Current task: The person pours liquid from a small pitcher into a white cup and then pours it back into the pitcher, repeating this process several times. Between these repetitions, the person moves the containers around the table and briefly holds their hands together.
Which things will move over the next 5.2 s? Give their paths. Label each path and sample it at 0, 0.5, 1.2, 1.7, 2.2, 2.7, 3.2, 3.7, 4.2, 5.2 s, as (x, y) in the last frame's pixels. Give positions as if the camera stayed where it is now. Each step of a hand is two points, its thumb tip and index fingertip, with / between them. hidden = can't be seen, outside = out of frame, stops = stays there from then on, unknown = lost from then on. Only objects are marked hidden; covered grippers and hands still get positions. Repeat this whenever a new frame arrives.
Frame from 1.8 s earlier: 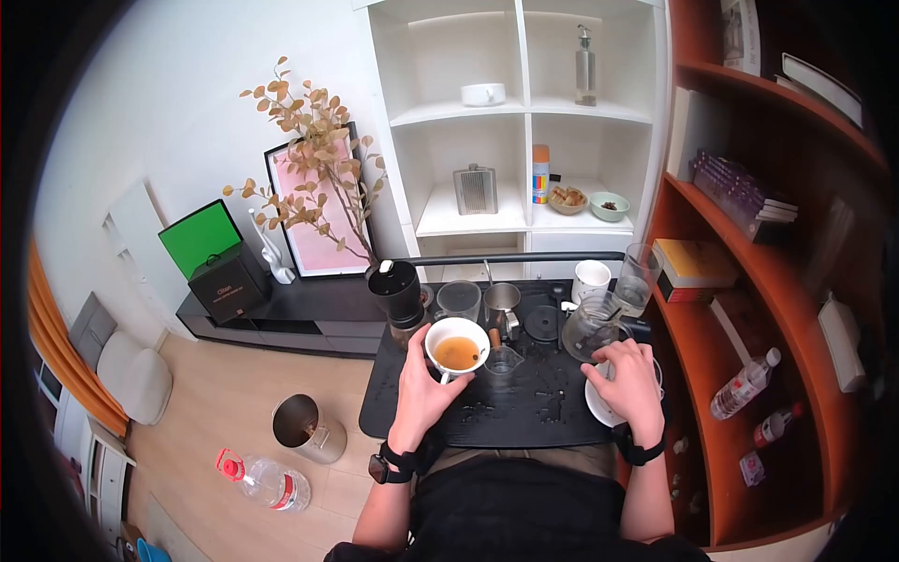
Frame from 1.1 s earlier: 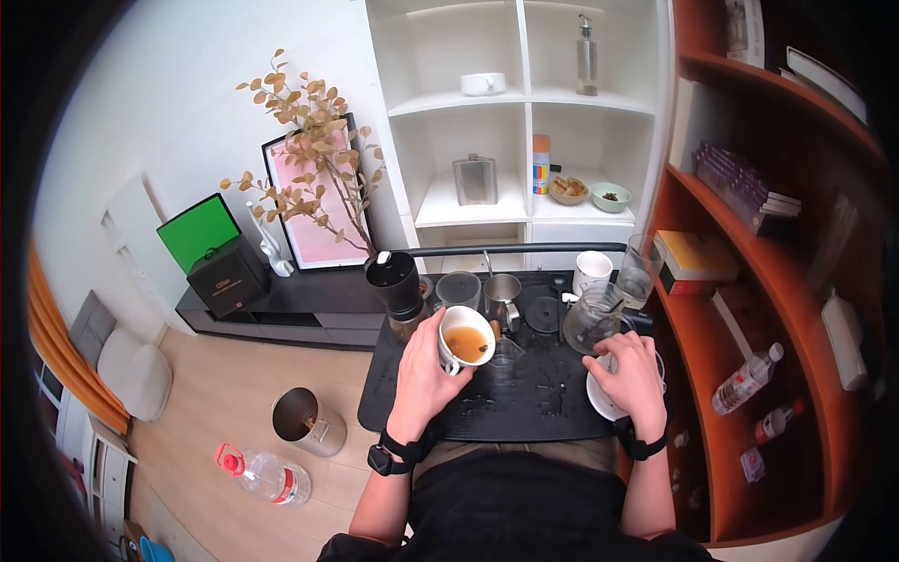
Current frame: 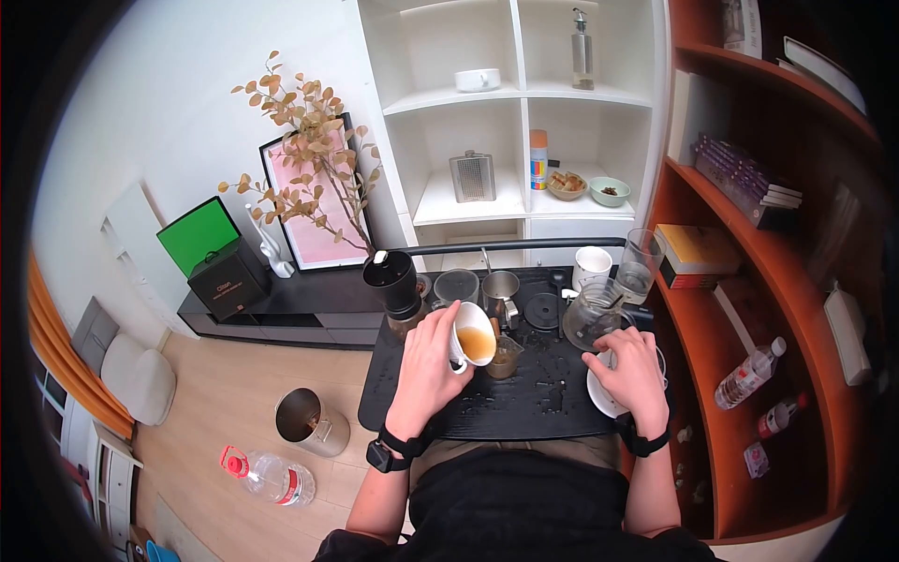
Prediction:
white cup with handle: (472, 336) (477, 334) (483, 335) (486, 334) (469, 327) (443, 340) (449, 347) stops
small glass pitcher with wooden handle: (503, 357) (503, 357) (503, 357) (503, 357) (503, 357) (503, 357) (503, 357) (503, 357) (503, 357) (455, 328)
left hand: (468, 363)/(459, 301) (467, 361)/(468, 298) (464, 364)/(488, 302) (464, 367)/(496, 306) (476, 357)/(448, 296) (459, 366)/(415, 319) (466, 371)/(424, 326) (492, 371)/(467, 319) (509, 369)/(479, 341) (471, 343)/(438, 312)

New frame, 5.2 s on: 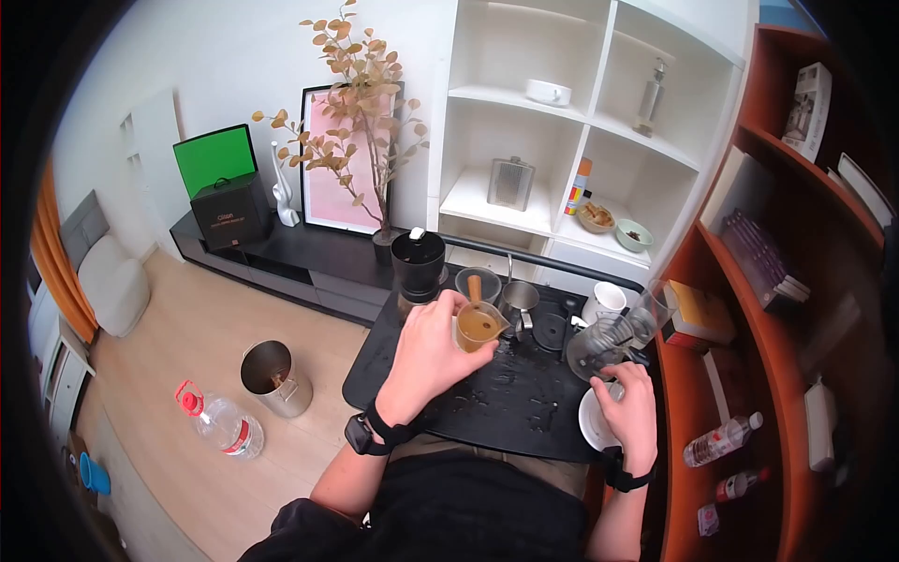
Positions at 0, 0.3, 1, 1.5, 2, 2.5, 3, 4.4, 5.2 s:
small glass pitcher with wooden handle: (478, 326) (442, 322) (437, 331) (433, 328) (443, 322) (455, 324) (515, 353) (501, 369) (501, 369)
left hand: (490, 345)/(465, 305) (457, 337)/(431, 301) (452, 345)/(439, 308) (445, 346)/(437, 304) (431, 343)/(460, 303) (451, 348)/(461, 304) (518, 367)/(511, 325) (467, 364)/(439, 300) (475, 365)/(461, 296)
right hand: (594, 382)/(604, 376) (599, 378)/(609, 373) (593, 376)/(601, 374) (610, 374)/(617, 375) (608, 377)/(614, 374) (601, 378)/(608, 373) (598, 383)/(603, 374) (546, 395)/(555, 384) (607, 383)/(622, 374)

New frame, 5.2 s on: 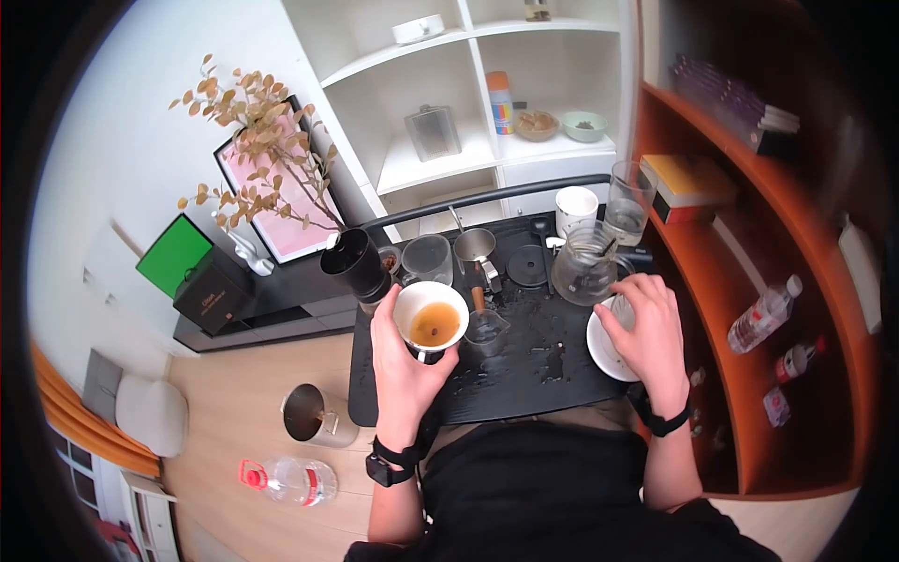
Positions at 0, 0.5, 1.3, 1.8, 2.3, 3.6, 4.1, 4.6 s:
white cup with handle: (431, 319) (437, 319) (448, 314) (466, 310) (470, 306) (434, 324) (418, 325) (418, 325)
left hand: (448, 344)/(394, 285) (450, 345)/(412, 284) (448, 349)/(433, 277) (447, 340)/(468, 272) (455, 342)/(466, 266) (452, 345)/(413, 291) (497, 344)/(466, 314) (500, 349)/(470, 316)

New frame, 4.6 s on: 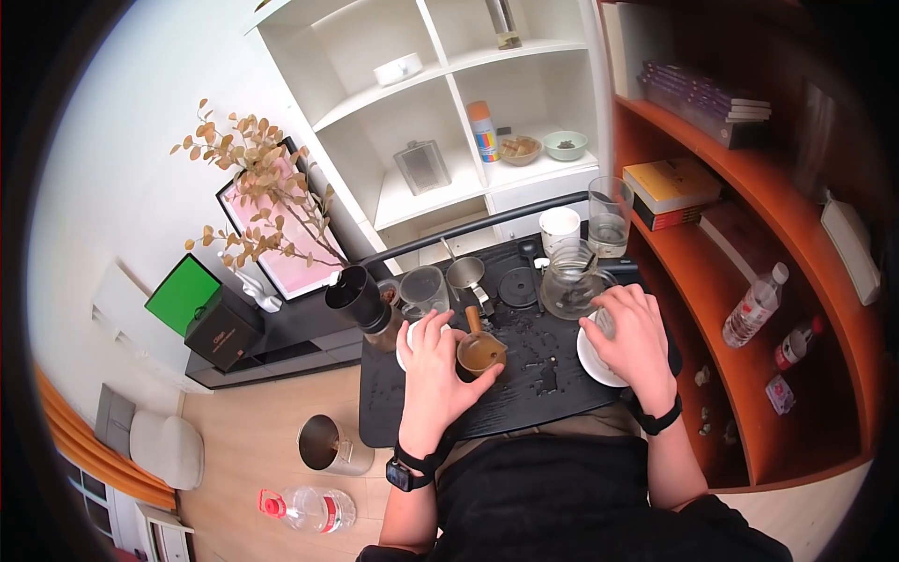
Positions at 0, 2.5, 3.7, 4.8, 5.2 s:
white cup with handle: (409, 346) (409, 346) (409, 346) (420, 350) (428, 352)
small glass pitcher with wooden handle: (479, 354) (406, 340) (484, 357) stops
left hand: (494, 366)/(463, 338) (416, 360)/(404, 315) (496, 366)/(463, 335) (442, 370)/(378, 332) (448, 375)/(393, 335)

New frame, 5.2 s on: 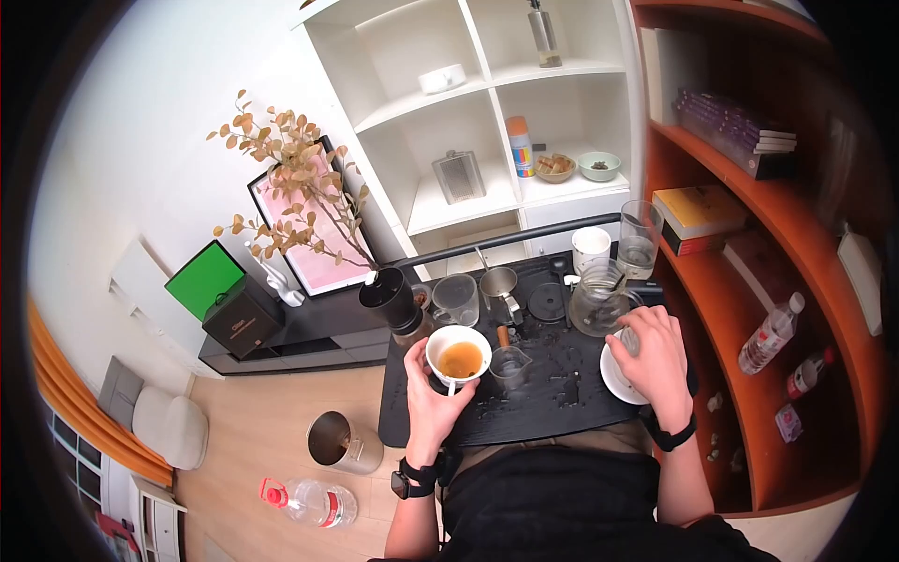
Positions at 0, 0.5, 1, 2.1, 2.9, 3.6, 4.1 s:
white cup with handle: (458, 357) (464, 358) (471, 357) (502, 347) (454, 349) (470, 354) (470, 354)
left hand: (474, 381)/(424, 337) (475, 383)/(435, 335) (475, 383)/(446, 332) (479, 377)/(509, 321) (461, 376)/(420, 327) (494, 383)/(476, 337) (517, 378)/(494, 351)

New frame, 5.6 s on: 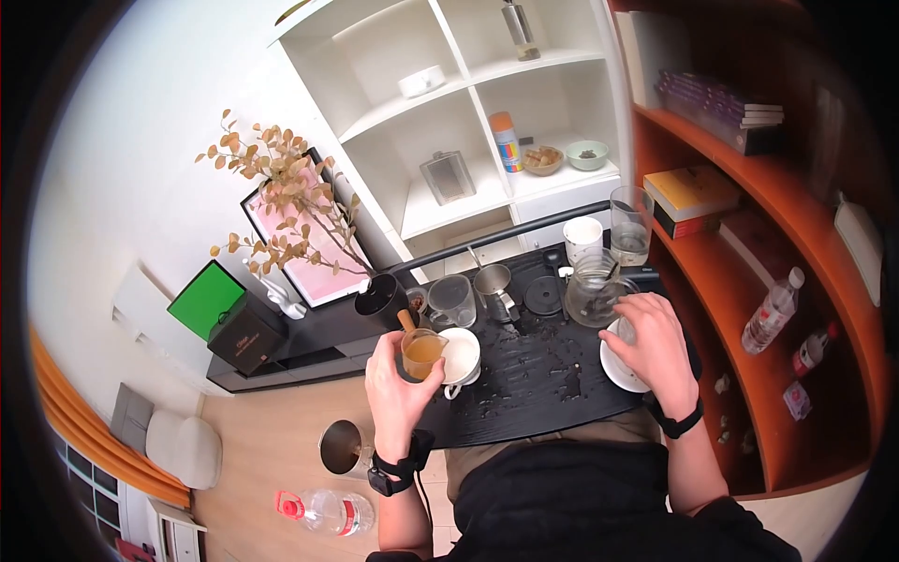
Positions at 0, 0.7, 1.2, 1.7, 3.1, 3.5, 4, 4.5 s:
white cup with handle: (458, 357) (458, 357) (458, 357) (446, 364) (505, 349) (505, 349) (512, 346) (512, 342)
small glass pitcher with wooden handle: (423, 354) (416, 352) (428, 343) (408, 344) (466, 368) (459, 368) (451, 369) (451, 369)
left hand: (437, 361)/(406, 338) (423, 369)/(409, 330) (426, 369)/(441, 327) (429, 354)/(392, 328) (477, 378)/(446, 360) (500, 380)/(450, 335) (535, 368)/(477, 318) (534, 363)/(475, 310)
right hand: (607, 333)/(618, 309) (597, 339)/(609, 317) (566, 351)/(575, 322) (470, 385)/(448, 322) (563, 339)/(572, 334) (618, 318)/(617, 311) stops

